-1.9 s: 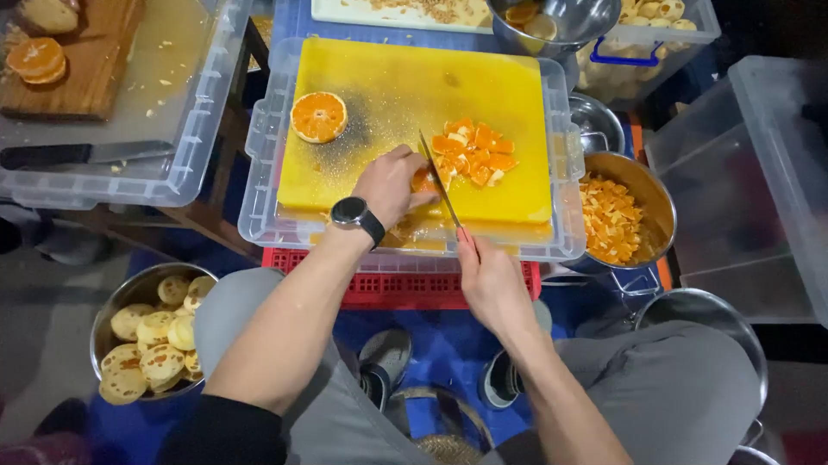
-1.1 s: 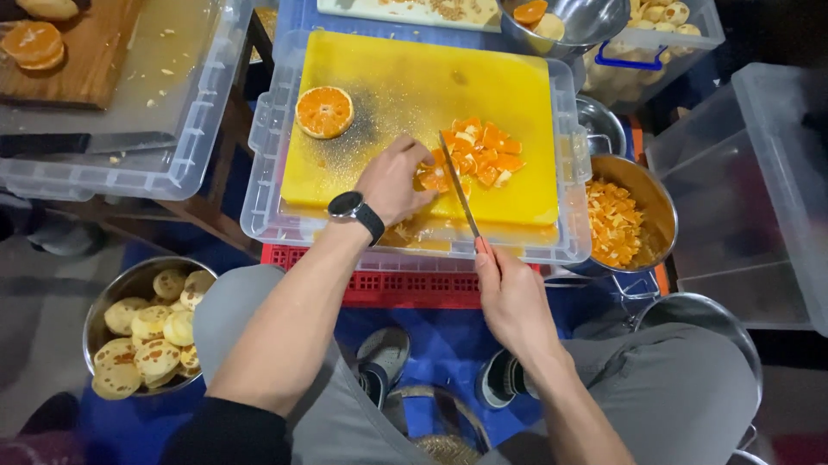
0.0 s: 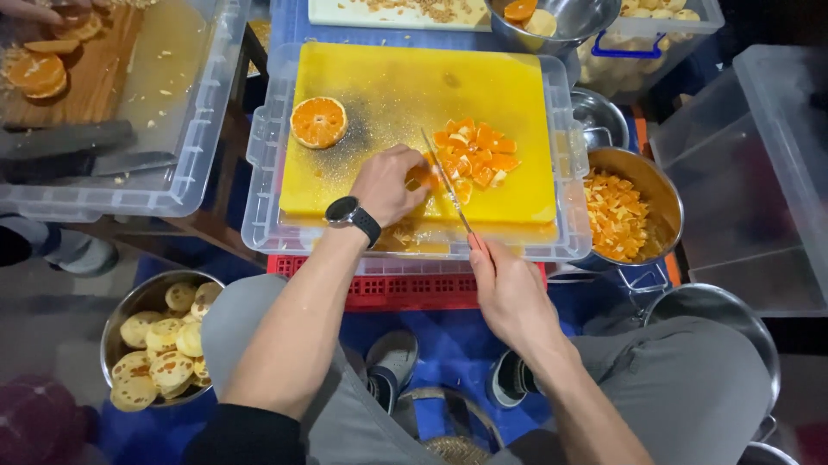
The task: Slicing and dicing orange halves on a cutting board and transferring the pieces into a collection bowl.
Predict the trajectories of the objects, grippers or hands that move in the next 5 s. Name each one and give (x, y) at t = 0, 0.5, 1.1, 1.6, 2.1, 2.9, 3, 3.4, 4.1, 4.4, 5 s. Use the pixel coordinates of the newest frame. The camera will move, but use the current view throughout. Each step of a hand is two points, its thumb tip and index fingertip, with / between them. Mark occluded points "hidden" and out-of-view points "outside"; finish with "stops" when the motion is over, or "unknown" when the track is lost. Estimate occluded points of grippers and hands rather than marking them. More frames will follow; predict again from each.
knife with red handle: (457, 207) (455, 214) (490, 228) (472, 202) (462, 200) (440, 184) (434, 198) (424, 195) (420, 207) (420, 212) (408, 204)
large orange half: (318, 123) (318, 123) (318, 123) (321, 118) (401, 170) (407, 173) stops
left hand: (426, 188)/(423, 173) (424, 186)/(421, 170) (389, 137)/(391, 127) (339, 139)/(308, 103) (403, 201)/(383, 153) (427, 200)/(393, 150) (412, 195)/(393, 145) (413, 191)/(397, 149) (401, 197)/(389, 156) (402, 195)/(388, 158) (384, 196)/(386, 171)
right hand: (471, 250)/(471, 247) (472, 252)/(468, 258) (521, 260)/(523, 299) (513, 221)/(523, 254) (486, 235)/(480, 247) (461, 225)/(457, 230) (454, 240)/(450, 245) (434, 225)/(439, 239) (434, 242)/(436, 247) (434, 247)/(435, 248) (422, 239)/(424, 247)

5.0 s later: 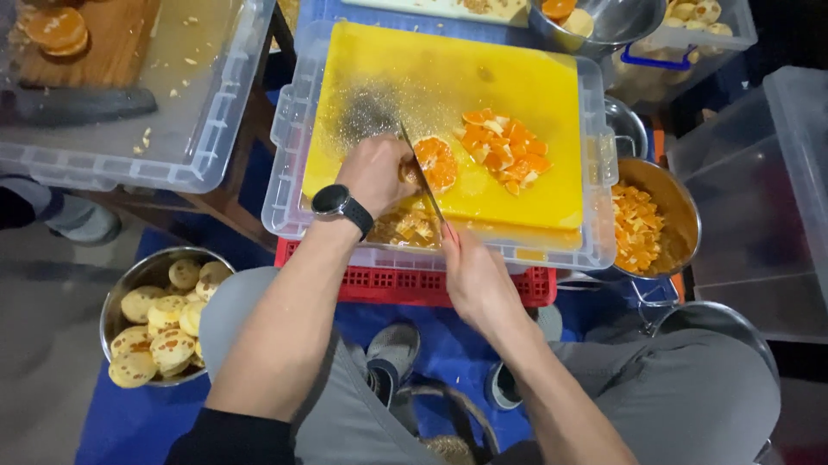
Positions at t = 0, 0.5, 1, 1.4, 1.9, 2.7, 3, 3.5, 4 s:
knife with red handle: (432, 200) (515, 270) (472, 210) (455, 216) (451, 211) (454, 216) (436, 223) (445, 233) (494, 218)
large orange half: (431, 165) (429, 182) (431, 174) (421, 176) (425, 174) (429, 172) (429, 170) (432, 166) (445, 167)
left hand: (405, 191)/(408, 166) (400, 179)/(444, 170) (428, 196)/(415, 164) (428, 191)/(421, 159) (426, 195)/(421, 156) (420, 197)/(410, 170) (412, 195)/(403, 170) (410, 192)/(401, 170) (403, 167)/(405, 152)
right hand: (445, 235)/(443, 244) (540, 319)/(527, 340) (483, 249)/(475, 259) (469, 255)/(467, 259) (464, 246)/(462, 248) (467, 247)/(463, 255) (453, 258)/(452, 267) (464, 269)/(461, 277) (518, 256)/(505, 289)

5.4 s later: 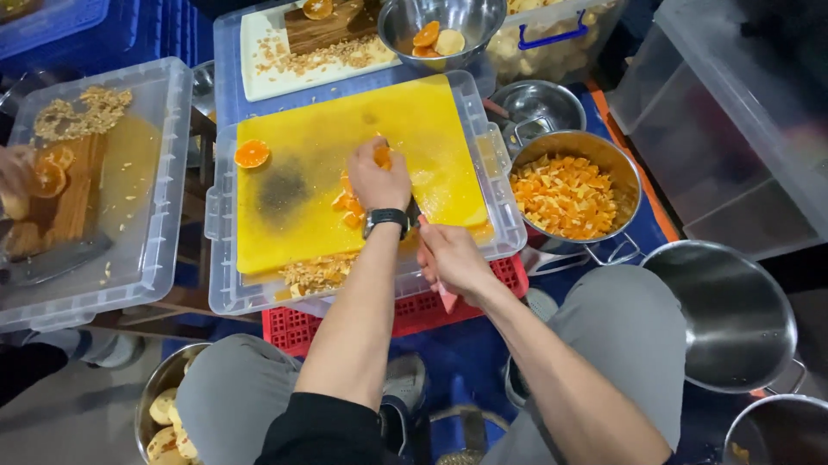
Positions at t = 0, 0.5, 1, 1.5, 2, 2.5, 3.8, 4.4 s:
knife with red handle: (417, 220) (420, 180) (573, 213) (568, 175) (457, 209) (416, 215) (586, 200) (487, 206)
pile of diced orange: (375, 174) (379, 151) (353, 180) (353, 180) (372, 202) (374, 177) (555, 172) (547, 190)
left hand: (394, 153)/(384, 142) (390, 110)/(379, 97) (567, 148)/(554, 139) (456, 105)/(457, 107) (414, 240)/(400, 168) (400, 166)/(371, 151) (567, 173)/(558, 161) (400, 192)/(390, 176)
right hand: (427, 224)/(419, 256) (439, 200)/(426, 235) (572, 227)/(567, 238) (563, 209)/(577, 202) (465, 247)/(475, 239) (433, 239)/(436, 240) (589, 227)/(603, 227) (511, 238)/(514, 235)

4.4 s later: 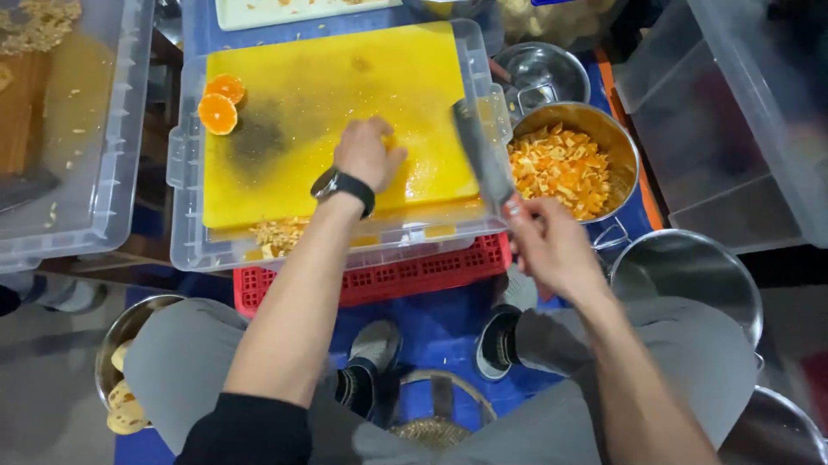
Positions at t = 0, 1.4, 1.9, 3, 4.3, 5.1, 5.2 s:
knife with red handle: (492, 178) (426, 134) hidden (419, 215) (363, 213) (370, 186) (360, 197)
small orange half: (217, 114) (237, 97) (215, 107) (296, 134) (316, 156) (337, 160) (333, 161)
left hand: (397, 154)/(388, 135) (245, 114)/(239, 88) (236, 124)/(200, 95) (291, 139)/(284, 126) (322, 178)/(313, 159) (350, 178)/(332, 145) (343, 170)/(334, 152)
right hand: (514, 215)/(516, 213) (465, 153)/(462, 136) (448, 193)/(436, 177) (466, 243)/(461, 217) (387, 258)/(386, 233) (383, 230)/(390, 204) (375, 244)/(384, 218)

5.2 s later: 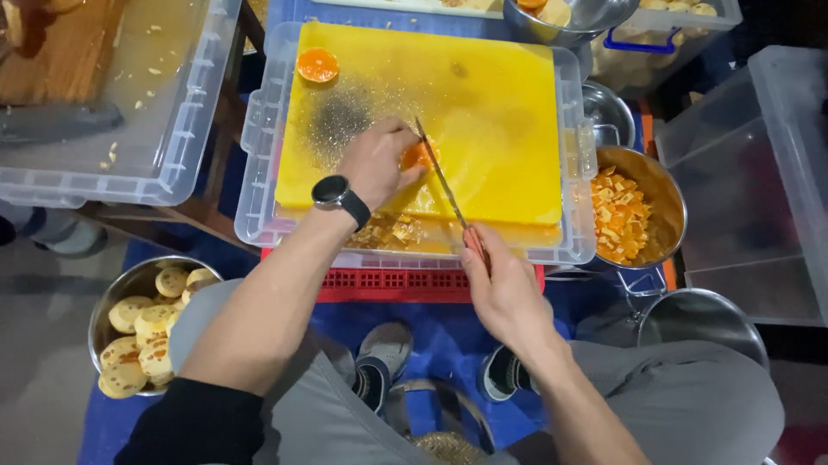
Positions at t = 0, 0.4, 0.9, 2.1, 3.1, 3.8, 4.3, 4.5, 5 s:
knife with red handle: (453, 201) (432, 174) (440, 201) (477, 189) (457, 222) (448, 219) (476, 235) (530, 262) (509, 260)
small orange half: (317, 66) (317, 66) (317, 66) (315, 67) (424, 164) (433, 164) (439, 162) (449, 162) (446, 169)
small orange half: (418, 156) (422, 152) (424, 154) (460, 133) stops
left hand: (421, 167)/(415, 146) (419, 165)/(415, 156) (413, 168)/(410, 155) (339, 102)/(310, 58) (422, 177)/(421, 164) (417, 181)/(414, 171) (423, 176)/(413, 171) (436, 183)/(425, 169) (422, 189)/(447, 159)
right hand: (464, 253)/(468, 227) (442, 218)/(445, 199) (449, 248)/(455, 225) (509, 221)/(499, 213) (469, 271)/(474, 247) (463, 272)/(462, 246) (502, 295)/(502, 266) (553, 323)/(549, 296) (528, 316)/(522, 291)

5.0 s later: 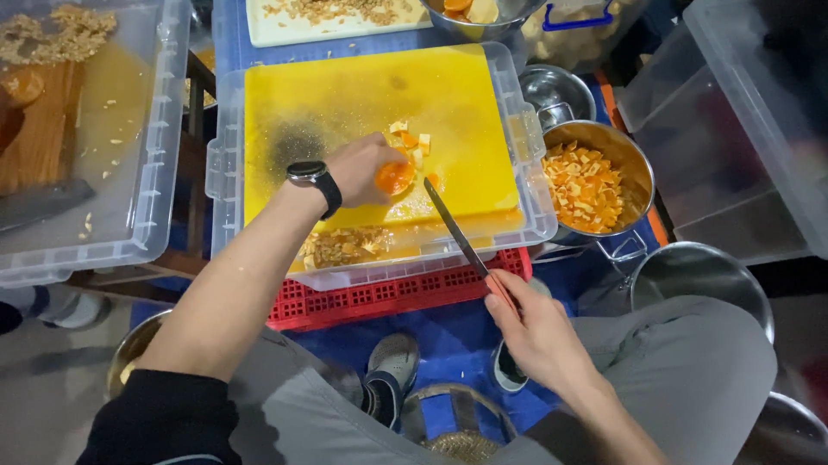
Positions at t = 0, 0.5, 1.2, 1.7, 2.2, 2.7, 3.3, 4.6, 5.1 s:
knife with red handle: (468, 252) (442, 216) (431, 219) (433, 222) (414, 197) (441, 202) (499, 195) (487, 201) (495, 182)
small orange half: (395, 177) (400, 179) (401, 177) (397, 176) (400, 179) (423, 163) (417, 162) (416, 154) (423, 135)
left hand: (382, 200)/(402, 167) (412, 203)/(392, 176) (408, 198)/(392, 175) (401, 195)/(386, 178) (396, 192)/(386, 180) (397, 195)/(391, 180) (432, 195)/(410, 119) (430, 173)/(419, 138) (426, 148)/(423, 121)
right hand: (494, 302)/(488, 280) (455, 264)/(459, 238) (448, 261)/(447, 245) (452, 266)/(449, 246) (427, 227)/(424, 228) (461, 238)/(457, 235) (512, 228)/(509, 212) (500, 244)/(505, 223) (514, 221)/(517, 207)

